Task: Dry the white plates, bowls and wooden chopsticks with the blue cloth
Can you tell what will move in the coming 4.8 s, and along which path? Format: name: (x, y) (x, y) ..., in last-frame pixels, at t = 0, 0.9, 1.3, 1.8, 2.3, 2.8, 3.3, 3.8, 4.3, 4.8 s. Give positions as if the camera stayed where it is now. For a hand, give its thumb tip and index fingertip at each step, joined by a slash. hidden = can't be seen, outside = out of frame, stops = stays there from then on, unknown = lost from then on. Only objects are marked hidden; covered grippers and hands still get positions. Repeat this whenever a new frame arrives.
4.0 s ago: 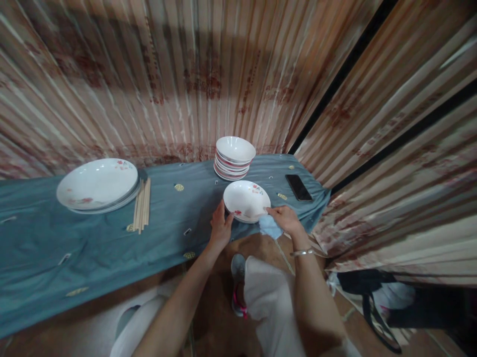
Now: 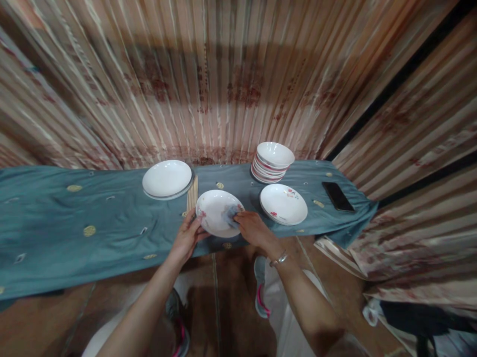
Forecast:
light blue cloth: (233, 215) (206, 204) (221, 198) (229, 222) (212, 214) (226, 209) (231, 235) (211, 237) (203, 205) (229, 205)
right hand: (239, 225)/(231, 225) (208, 210)/(204, 198) (224, 207)/(222, 197) (232, 228)/(231, 225) (216, 228)/(210, 213) (227, 217)/(226, 206) (232, 234)/(233, 241) (212, 234)/(202, 229) (207, 211)/(199, 199) (233, 202)/(233, 196)

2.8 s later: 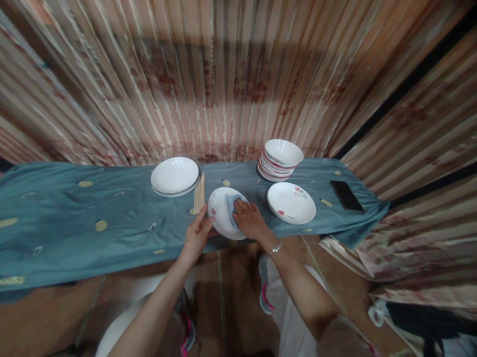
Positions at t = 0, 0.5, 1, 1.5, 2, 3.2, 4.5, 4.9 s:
light blue cloth: (233, 206) (239, 232) (220, 234) (211, 202) (235, 202) (240, 210) (215, 230) (223, 225)
left hand: (217, 217)/(208, 203) (212, 212)/(207, 202) (213, 213)/(208, 203) (219, 217)/(214, 203) (210, 219)/(203, 206) (212, 216)/(203, 203) (202, 213)/(205, 206) (212, 216)/(205, 204)
right hand: (234, 214)/(233, 203) (240, 232)/(240, 238) (220, 231)/(211, 226) (215, 208)/(207, 196) (240, 200)/(240, 194) (242, 220)/(235, 216) (209, 231)/(209, 226) (223, 235)/(215, 229)

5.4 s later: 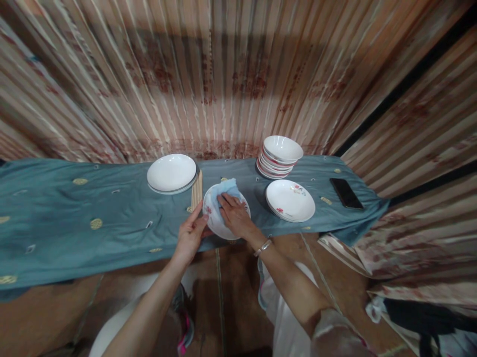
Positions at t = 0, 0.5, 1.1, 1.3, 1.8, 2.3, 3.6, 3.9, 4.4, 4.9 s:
light blue cloth: (224, 192) (235, 218) (216, 212) (217, 204) (236, 212) (217, 225) (224, 229) (220, 212) (229, 205) (233, 220)
left hand: (210, 216)/(202, 203) (210, 215)/(202, 202) (211, 215)/(204, 202) (211, 217)/(205, 203) (210, 217)/(202, 204) (212, 215)/(205, 202) (217, 216)/(208, 202) stops
right hand: (221, 210)/(217, 198) (233, 228)/(233, 223) (214, 223)/(206, 214) (214, 216)/(209, 203) (232, 217)/(232, 211) (216, 226)/(210, 221) (223, 230)/(220, 229) (218, 223)/(211, 214) (227, 214)/(225, 201) (231, 230)/(225, 224)

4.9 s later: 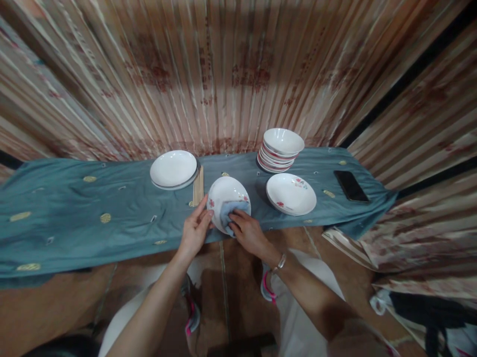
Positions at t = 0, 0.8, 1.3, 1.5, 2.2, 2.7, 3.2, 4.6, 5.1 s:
white plate with red flowers: (229, 204) (235, 207) (230, 209) (221, 204) (222, 201) (224, 202) (229, 205) (223, 197) (214, 197)
light blue cloth: (233, 213) (222, 183) (236, 194) (236, 199) (220, 220) (208, 211) (217, 214) (226, 180) (231, 192)
left hand: (215, 211)/(208, 196) (221, 213)/(215, 198) (213, 212)/(204, 200) (205, 208)/(196, 196) (205, 205)/(199, 194) (200, 207)/(200, 198) (212, 220)/(206, 202) (202, 195)/(206, 196) (192, 197)/(197, 197)
right hand: (231, 223)/(225, 217) (224, 196)/(215, 181) (238, 193)/(242, 187) (239, 199)/(245, 197) (221, 220)/(224, 221) (202, 216)/(203, 208) (224, 222)/(213, 216) (227, 189)/(227, 171) (237, 188)/(237, 178)

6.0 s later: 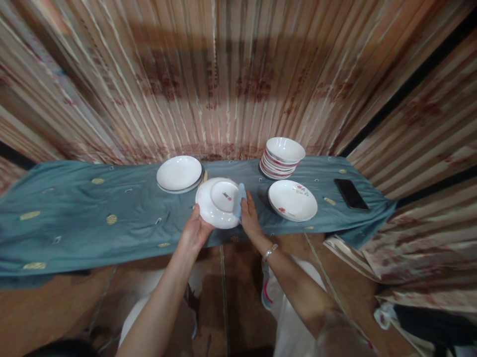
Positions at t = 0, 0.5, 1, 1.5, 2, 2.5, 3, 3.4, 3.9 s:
white plate with red flowers: (220, 202) (221, 204) (230, 200) (235, 200) (231, 204) (228, 204) (233, 203) (234, 207) (231, 208)
light blue cloth: (240, 200) (232, 212) (219, 207) (228, 194) (236, 197) (238, 211) (229, 211) (232, 201) (236, 204)
left hand: (198, 203)/(204, 196) (203, 203)/(211, 196) (204, 200)/(218, 199) (222, 201)/(227, 198) (222, 205)/(223, 203) (220, 204)/(217, 198) (226, 209)/(224, 201) (228, 214)/(226, 205) (227, 214)/(224, 206)
right hand: (242, 201)/(244, 191) (230, 224)/(236, 203) (219, 226)/(212, 209) (227, 205)/(230, 185) (234, 203)/(240, 188) (239, 218)/(238, 201) (231, 223)/(231, 200) (233, 209)/(233, 190) (237, 204)/(241, 190)

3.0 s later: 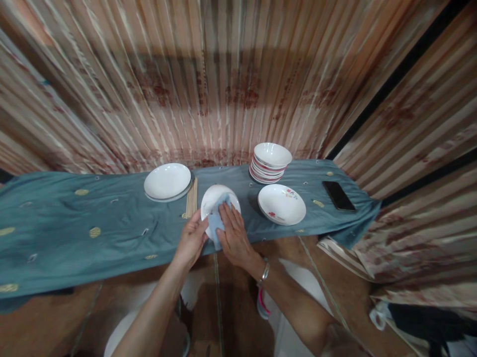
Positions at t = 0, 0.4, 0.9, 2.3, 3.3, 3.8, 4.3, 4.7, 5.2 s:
light blue cloth: (217, 219) (220, 208) (225, 212) (219, 230) (220, 206) (225, 200) (234, 204) (236, 221) (230, 230)
left hand: (213, 218)/(212, 209) (215, 222)/(214, 213) (213, 222)/(211, 214) (202, 214)/(200, 210) (216, 220)/(215, 211) (216, 222)/(214, 213) (215, 222)/(213, 214) (210, 218)/(209, 211) (205, 214)/(202, 210)
right hand: (219, 231)/(219, 208) (221, 216)/(221, 197) (225, 211)/(230, 196) (223, 242)/(218, 221) (224, 206)/(223, 191) (228, 200)/(226, 189) (235, 202)/(231, 205) (239, 216)/(234, 216) (231, 233)/(233, 216)

